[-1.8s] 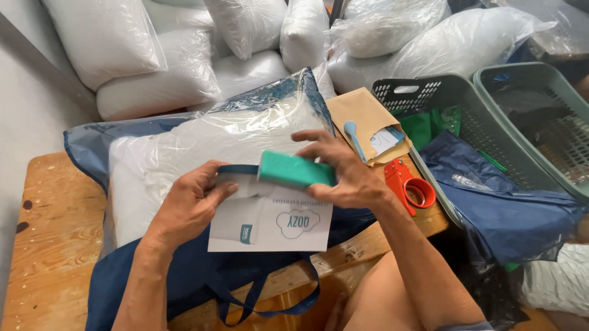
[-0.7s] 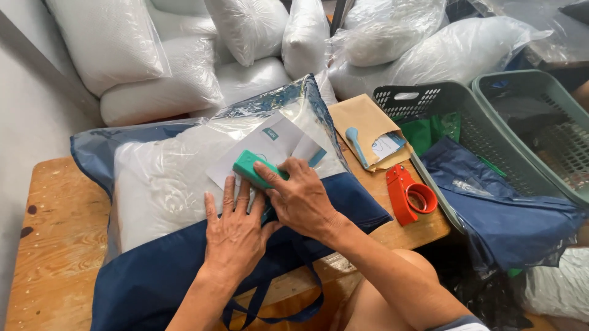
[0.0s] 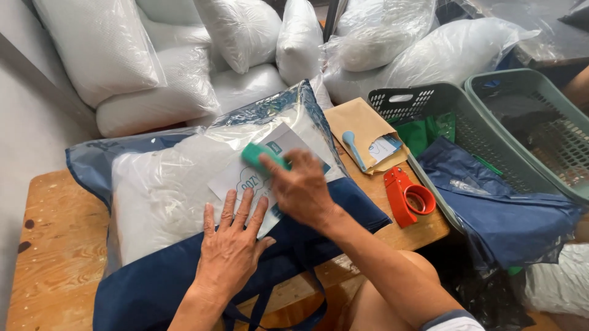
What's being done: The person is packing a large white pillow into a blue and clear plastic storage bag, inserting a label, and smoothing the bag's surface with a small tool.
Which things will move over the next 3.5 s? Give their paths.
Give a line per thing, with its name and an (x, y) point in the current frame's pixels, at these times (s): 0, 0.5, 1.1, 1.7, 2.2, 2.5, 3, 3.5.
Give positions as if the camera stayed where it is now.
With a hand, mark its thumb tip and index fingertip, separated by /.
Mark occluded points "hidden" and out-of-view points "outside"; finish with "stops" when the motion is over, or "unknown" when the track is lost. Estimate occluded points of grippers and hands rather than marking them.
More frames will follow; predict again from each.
white and teal QOZY label card: (267, 177) (267, 177) (240, 164) (247, 170) (259, 175) (277, 181) (305, 280) (358, 282)
green rectangular block tool: (265, 160) (244, 156) (250, 181) (365, 130) (363, 146) stops
left hand: (271, 240)/(263, 199) (268, 242)/(262, 201) (269, 229)/(242, 186) (268, 227)/(247, 191) (251, 215)/(253, 191) (272, 220)/(277, 211) (258, 239)/(249, 209) (305, 283)/(297, 282)
right hand: (273, 174)/(259, 152) (251, 171)/(236, 148) (258, 197)/(245, 176) (364, 138)/(371, 126) (340, 136)/(330, 160) (303, 191)/(307, 200) (336, 233)/(326, 240) (353, 295)/(359, 277)

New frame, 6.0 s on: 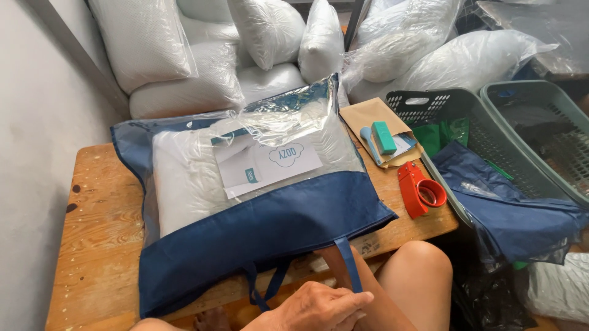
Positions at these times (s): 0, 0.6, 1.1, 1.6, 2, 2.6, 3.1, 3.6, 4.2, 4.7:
blue and clear storage bag with white pillow: (258, 184) (253, 188) (251, 188) (247, 182) (256, 175) (254, 173) (245, 171) (244, 171) (246, 170) (248, 177)
white and teal QOZY label card: (267, 158) (257, 160) (260, 159) (257, 147) stops
left hand: (355, 314)/(366, 299) (261, 248)/(253, 222) (192, 201)/(154, 189) (131, 215)/(142, 235) (132, 253)/(133, 264) (134, 271)/(139, 269) (121, 275)/(124, 271) (117, 274)/(121, 273) (129, 278)/(127, 266) (121, 279)/(119, 265)
right hand: (312, 315)/(315, 321) (332, 172)/(335, 149) (316, 147)/(326, 126) (316, 161)/(334, 136) (256, 280)/(261, 258) (139, 303)/(150, 297) (201, 299)/(203, 274) outside/(222, 295) (132, 291)/(142, 287) (194, 273)/(203, 273)

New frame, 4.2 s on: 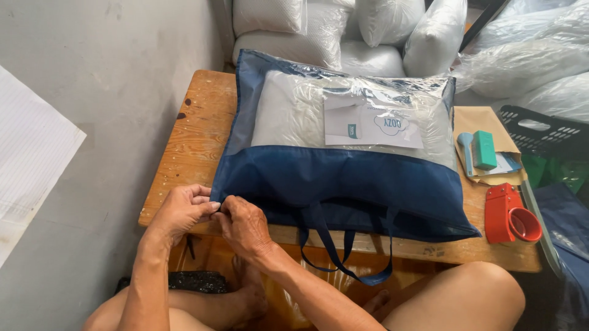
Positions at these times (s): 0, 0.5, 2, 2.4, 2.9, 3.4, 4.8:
blue and clear storage bag with white pillow: (343, 144) (341, 152) (340, 153) (338, 162) (342, 157) (339, 159) (330, 158)
left hand: (215, 204)/(214, 193) (206, 202)/(207, 190) (271, 207)/(265, 209) (258, 207)/(253, 206) (344, 229)/(335, 227) (369, 217)/(354, 221) (360, 223)/(363, 235)
right hand: (217, 216)/(226, 215) (269, 221)/(276, 224) (298, 223)/(297, 221) (370, 232)/(372, 234) (395, 241)/(401, 229) (392, 238)/(389, 233) (480, 235)/(486, 227)

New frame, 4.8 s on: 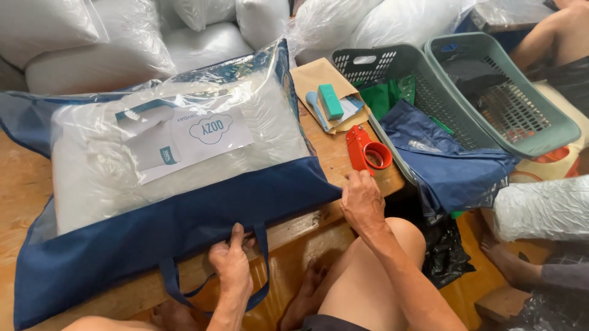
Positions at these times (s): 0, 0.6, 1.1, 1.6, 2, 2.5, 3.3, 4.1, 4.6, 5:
blue and clear storage bag with white pillow: (170, 179) (193, 170) (191, 165) (180, 164) (182, 164) (181, 155) (183, 163) (160, 174) (181, 165) (187, 157)
green rectangular block tool: (330, 102) (330, 102) (330, 102) (330, 102) (330, 102) (330, 102) (336, 93) (290, 127) (324, 147) (314, 152)
left hand: (238, 227)/(247, 236) (180, 182)/(157, 156) (161, 154)/(130, 123) (84, 166)/(75, 172) (125, 145)/(96, 105) (170, 147)/(137, 112) (102, 157)/(42, 148) (61, 152)/(47, 172) (283, 157)/(278, 123) (286, 158)/(281, 127)
right hand: (344, 185)/(346, 176) (267, 106)/(279, 89) (263, 98)/(275, 86) (258, 107)/(272, 82) (254, 110)/(273, 85) (256, 107)/(273, 84) (332, 102)/(341, 99) (297, 144)/(308, 110) (314, 152)/(322, 152) (307, 162)/(318, 157)

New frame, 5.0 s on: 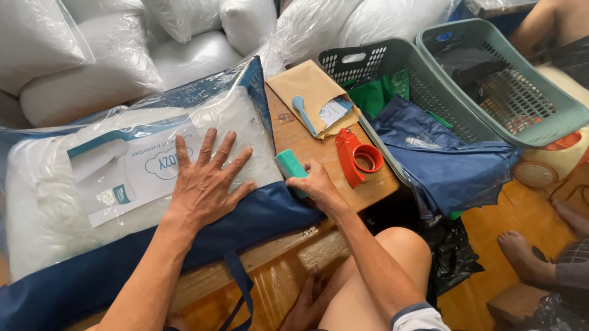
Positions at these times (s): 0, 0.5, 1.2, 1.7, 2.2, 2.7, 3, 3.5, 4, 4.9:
blue and clear storage bag with white pillow: (147, 195) (148, 199) (145, 195) (145, 195) (149, 196) (145, 197) (142, 199) (144, 199) (139, 200) (126, 217)
green rectangular block tool: (293, 170) (301, 163) (278, 180) (315, 197) (293, 181) (261, 196) (266, 209) (282, 206) (295, 189) (254, 248)
left hand: (256, 184)/(249, 151) (273, 189)/(273, 167) (269, 192)/(269, 168) (273, 191)/(271, 168) (269, 184)/(269, 160) (253, 169)/(257, 146) (252, 188)/(259, 166) (257, 185)/(259, 167) (260, 182)/(257, 159) (224, 194)/(204, 145)
right hand: (284, 182)/(298, 174) (298, 176)/(308, 161) (274, 186)/(280, 160) (307, 204)/(309, 178) (298, 191)/(290, 172) (266, 204)/(260, 182) (275, 214)/(264, 199) (294, 213)/(280, 194) (295, 202)/(303, 187) (270, 251)/(252, 235)

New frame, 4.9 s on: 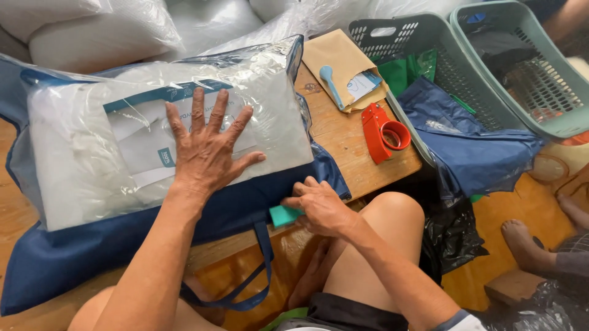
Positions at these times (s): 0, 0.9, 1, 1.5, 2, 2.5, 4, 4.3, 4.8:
blue and clear storage bag with white pillow: (170, 170) (169, 165) (169, 163) (174, 159) (171, 157) (171, 158) (181, 145) stops
green rectangular block tool: (289, 214) (252, 234) (235, 233) (208, 212) (173, 229) (192, 256) (197, 244) (130, 220) (158, 239)
left hand: (266, 157)/(248, 105) (246, 143)/(233, 104) (232, 151)/(216, 100) (216, 166)/(193, 111) (219, 168)/(196, 113) (218, 169)/(193, 112) (176, 156)/(146, 105) (179, 158)/(151, 107) (160, 153)/(124, 100)
right hand: (301, 219)/(285, 203) (260, 241)/(245, 218) (242, 240)/(226, 212) (210, 220)/(205, 208) (181, 238)/(173, 219) (201, 263)/(191, 243) (207, 256)/(194, 235) (137, 228)/(131, 211) (168, 247)/(156, 228)

